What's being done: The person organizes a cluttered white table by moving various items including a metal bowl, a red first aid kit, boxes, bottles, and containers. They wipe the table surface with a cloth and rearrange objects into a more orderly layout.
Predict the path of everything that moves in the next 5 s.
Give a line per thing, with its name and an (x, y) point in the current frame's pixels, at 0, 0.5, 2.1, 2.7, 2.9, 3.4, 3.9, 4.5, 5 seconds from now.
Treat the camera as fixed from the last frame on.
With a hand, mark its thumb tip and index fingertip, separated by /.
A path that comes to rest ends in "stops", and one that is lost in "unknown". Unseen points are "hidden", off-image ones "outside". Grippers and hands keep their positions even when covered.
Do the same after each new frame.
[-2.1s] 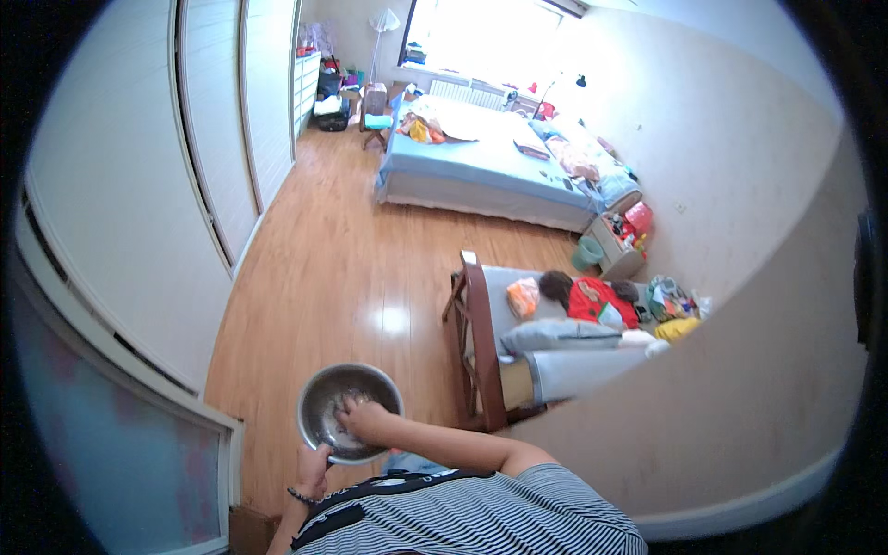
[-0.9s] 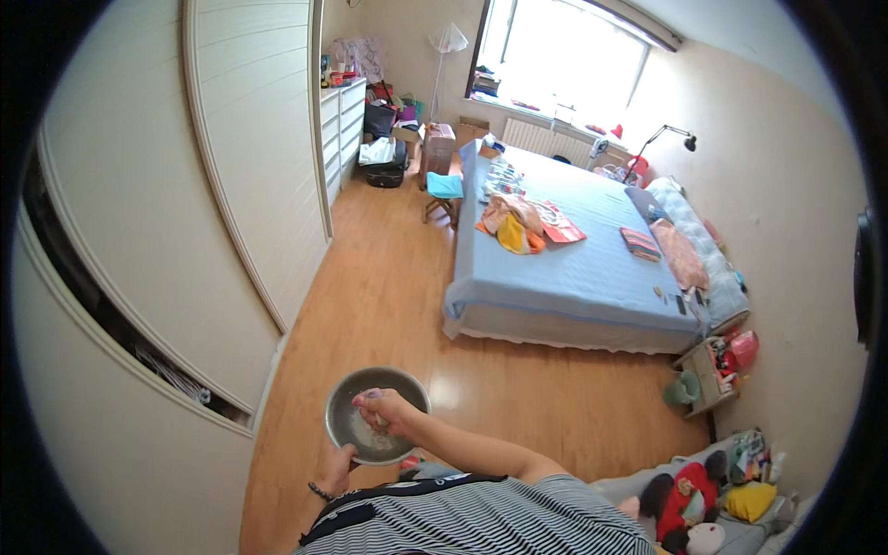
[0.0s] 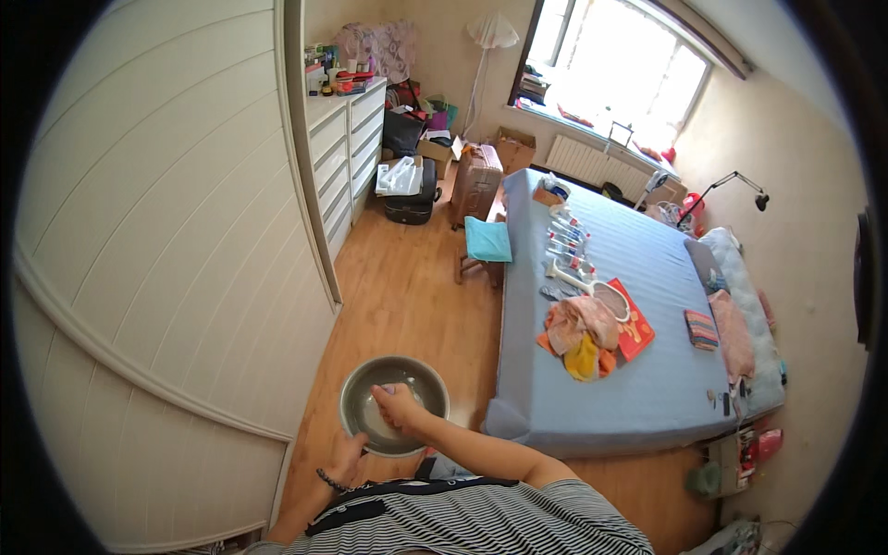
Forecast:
stainless steel bowl: (393, 405) (404, 269) (337, 148) (325, 138) (319, 130) (308, 120) (312, 109) (310, 101) (310, 101)
purple-grey wiping cloth: (384, 394) (391, 232) (292, 126) (277, 140) (310, 140) (298, 116) (328, 109) (327, 109) (338, 99)
left hand: (368, 435)/(368, 420) (386, 306)/(380, 293) (349, 172)/(349, 172) (337, 162)/(333, 164) (328, 155)/(322, 159) (307, 148)/(307, 148) (303, 131)/(307, 134) (298, 116)/(301, 126) (298, 115)/(297, 119)
right hand: (371, 386)/(382, 402) (391, 245)/(390, 228) (296, 137)/(290, 131) (292, 147)/(283, 146) (314, 140)/(307, 140) (303, 124)/(297, 121) (335, 116)/(330, 114) (331, 119)/(324, 113) (357, 85)/(358, 72)

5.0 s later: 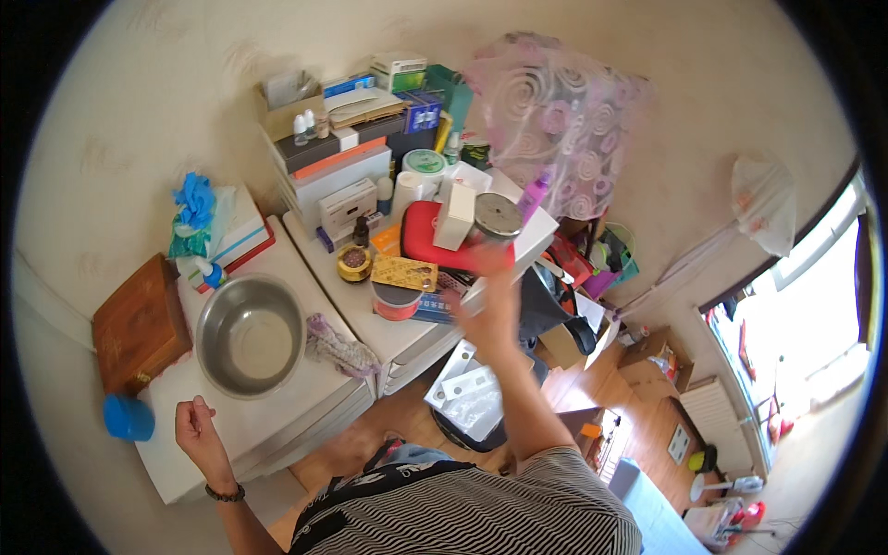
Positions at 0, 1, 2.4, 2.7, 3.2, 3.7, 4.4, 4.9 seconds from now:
round metal tin: (495, 219) (535, 217) (134, 272) stops
blue plastic canister: (128, 418) (128, 418) (128, 418) (133, 408) (90, 316) (98, 293) (91, 301) (91, 301)
small white product box: (454, 216) (454, 216) (454, 216) (454, 216) (454, 216) (454, 216) (479, 217) (318, 268)
left hand: (202, 395)/(204, 396) (302, 355)/(298, 325) (146, 320)/(96, 307) (153, 411)/(118, 408) (102, 311)/(83, 315) (106, 298)/(90, 300) (238, 316)/(232, 285) (345, 320)/(302, 255)
right hand: (442, 301)/(468, 259) (514, 236)/(571, 199) (254, 391)/(250, 351) (242, 391)/(236, 358) (271, 384)/(266, 358) (325, 395)/(325, 370) (479, 214)/(507, 202) (353, 301)/(362, 243)

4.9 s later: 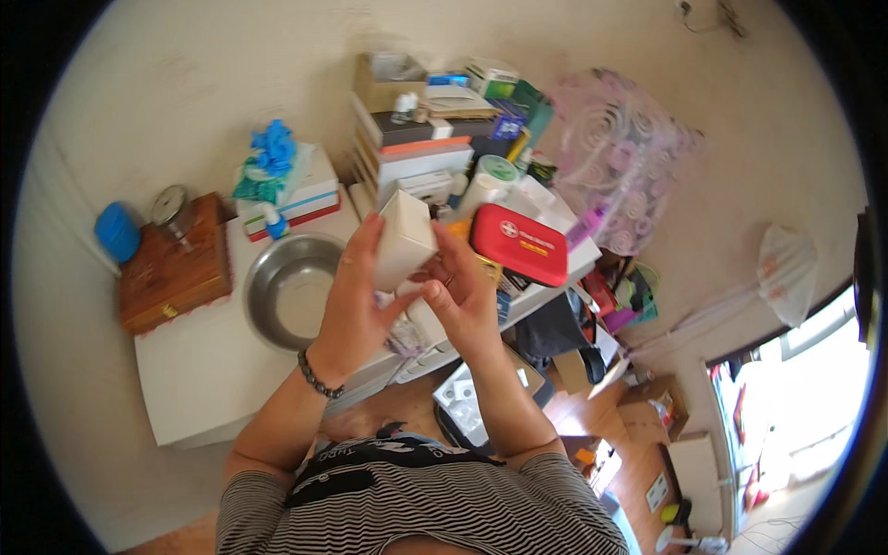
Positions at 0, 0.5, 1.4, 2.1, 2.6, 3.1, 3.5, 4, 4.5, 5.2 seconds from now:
small white product box: (404, 240) (277, 262) (165, 331) (219, 214) (229, 214) stops
red first aid kit: (519, 244) (519, 244) (519, 244) (519, 244) (519, 244) (519, 244) (515, 247) (555, 230) (308, 226) (170, 270)
left hand: (411, 295)/(384, 226) (244, 271)/(275, 249) (170, 352)/(157, 338) (232, 237)/(214, 217) (234, 231)/(219, 209) (219, 227)/(205, 200) (247, 264)/(240, 246) (238, 285)/(231, 272) (162, 282)/(164, 265) (142, 296)/(126, 285)
right hand: (431, 277)/(441, 226) (306, 287)/(312, 236) (297, 309)/(293, 279) (362, 318)/(359, 299) (438, 328)/(439, 313) (497, 297)/(516, 272) (557, 262)/(552, 276) (597, 253)/(591, 256) (373, 234)/(368, 229) (172, 225)/(192, 185)

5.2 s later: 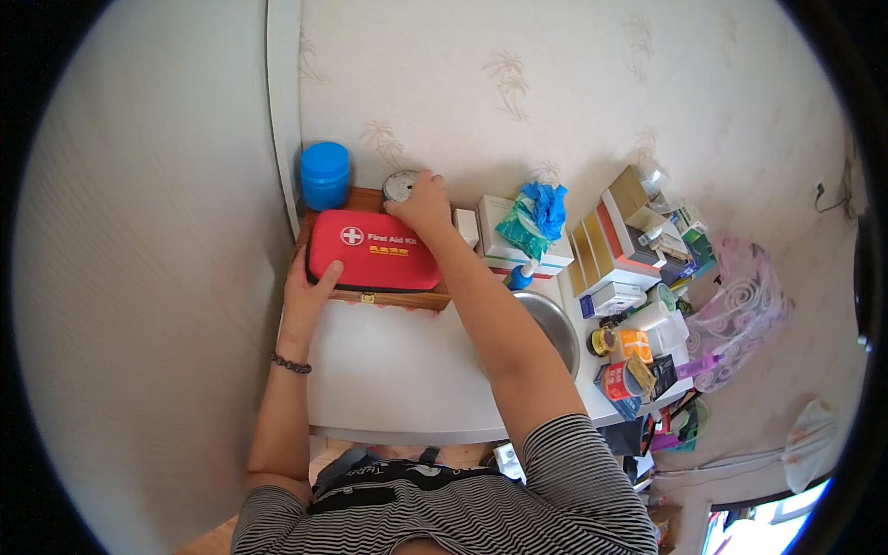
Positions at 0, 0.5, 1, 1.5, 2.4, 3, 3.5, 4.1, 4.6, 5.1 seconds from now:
round metal tin: (404, 190) (486, 180) (466, 254) (317, 245) (309, 221) (308, 220) (310, 222) (310, 221) (308, 232) (294, 309)
red first aid kit: (375, 251) (399, 224) (404, 208) stops
blue rubber gloves: (545, 208) (545, 208) (545, 208) (545, 208) (545, 208) (545, 208) (541, 198) (546, 213) (551, 224) (482, 250)
green wet wipes pack: (523, 232) (523, 232) (523, 232) (523, 232) (523, 232) (523, 232) (523, 232) (531, 227) (527, 211) (531, 196)
left hand: (336, 261)/(310, 235) (385, 259)/(364, 215) (384, 247)/(355, 200) (326, 265)/(286, 227) (325, 239)/(273, 203) (325, 237)/(292, 203) (320, 237)/(293, 205) (320, 236)/(292, 205) (316, 246)/(286, 215) (310, 335)/(270, 299)
right hand: (388, 205)/(424, 178) (477, 188)/(521, 164) (456, 267)/(492, 224) (331, 290)/(354, 231) (531, 385)/(545, 358) (572, 351)/(589, 324) (528, 220)/(545, 176) (554, 255)/(543, 212) (538, 232)/(539, 202) (540, 208)/(538, 188)

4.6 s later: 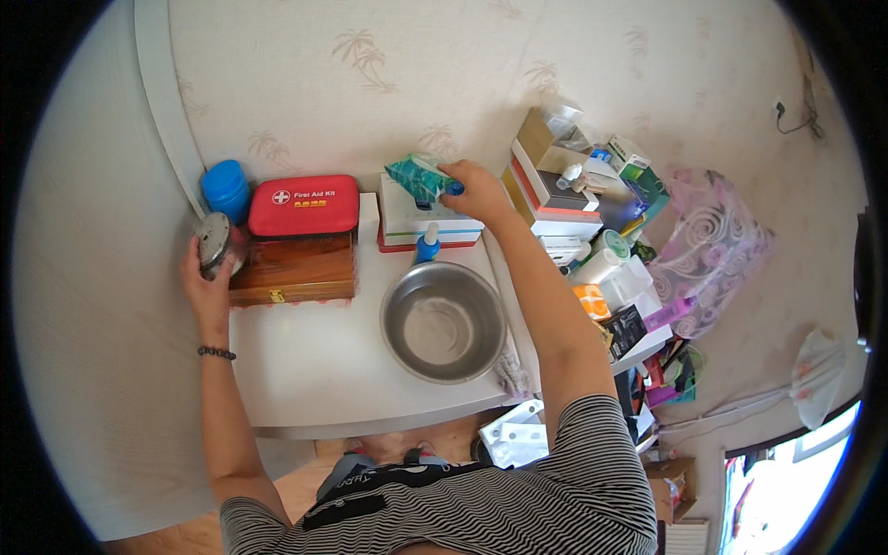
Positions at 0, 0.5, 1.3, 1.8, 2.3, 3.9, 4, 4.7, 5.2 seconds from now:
round metal tin: (221, 247) (213, 319) (222, 335) (225, 352) (242, 312) (396, 175) stops
blue rubber gloves: (454, 187) (374, 229) (244, 312) (275, 295) (322, 271) (280, 339) (279, 335) (261, 335) (261, 335)
green wet wipes pack: (420, 179) (415, 162) (211, 275) (212, 246) stops
gold blister pack: hidden hidden hidden hidden hidden (588, 326) (591, 325) (636, 315) (588, 298)
left hand: (228, 258)/(199, 235) (228, 341)/(189, 313) (232, 352)/(196, 326) (235, 375)/(203, 343) (248, 339)/(216, 299) (296, 339)/(278, 310) (299, 340)/(277, 307) (279, 350)/(264, 326) (327, 340)/(321, 315)
right hand: (444, 198)/(439, 167) (436, 172)/(429, 153) (239, 296)/(223, 280) (228, 264)/(219, 248) (329, 244)/(303, 215) (583, 341)/(598, 321) (585, 338)/(598, 321) (644, 318)/(643, 314) (618, 329)/(629, 303)

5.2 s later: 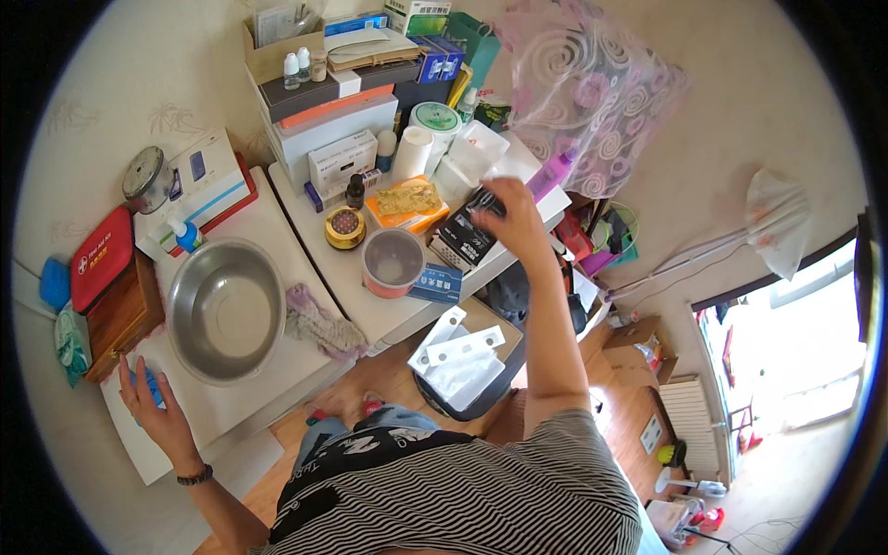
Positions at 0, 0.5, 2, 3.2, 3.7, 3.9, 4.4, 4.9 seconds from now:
black product box: (468, 232) (479, 217) (289, 205) (267, 162) (265, 157) (267, 156) (257, 163) (260, 163)
left hand: (154, 378)/(138, 359) (157, 351)/(146, 331) (246, 179)/(253, 163) (140, 339)/(137, 316) (166, 364)/(165, 346) (169, 364)/(169, 347) (170, 363)/(171, 347) (158, 385)/(147, 359)
right hand: (473, 221)/(478, 184) (447, 240)/(486, 204) (328, 203)/(320, 186) (283, 205)/(294, 169) (265, 205)/(293, 160) (265, 199)/(294, 156) (267, 215)/(290, 166) (461, 228)/(460, 196)

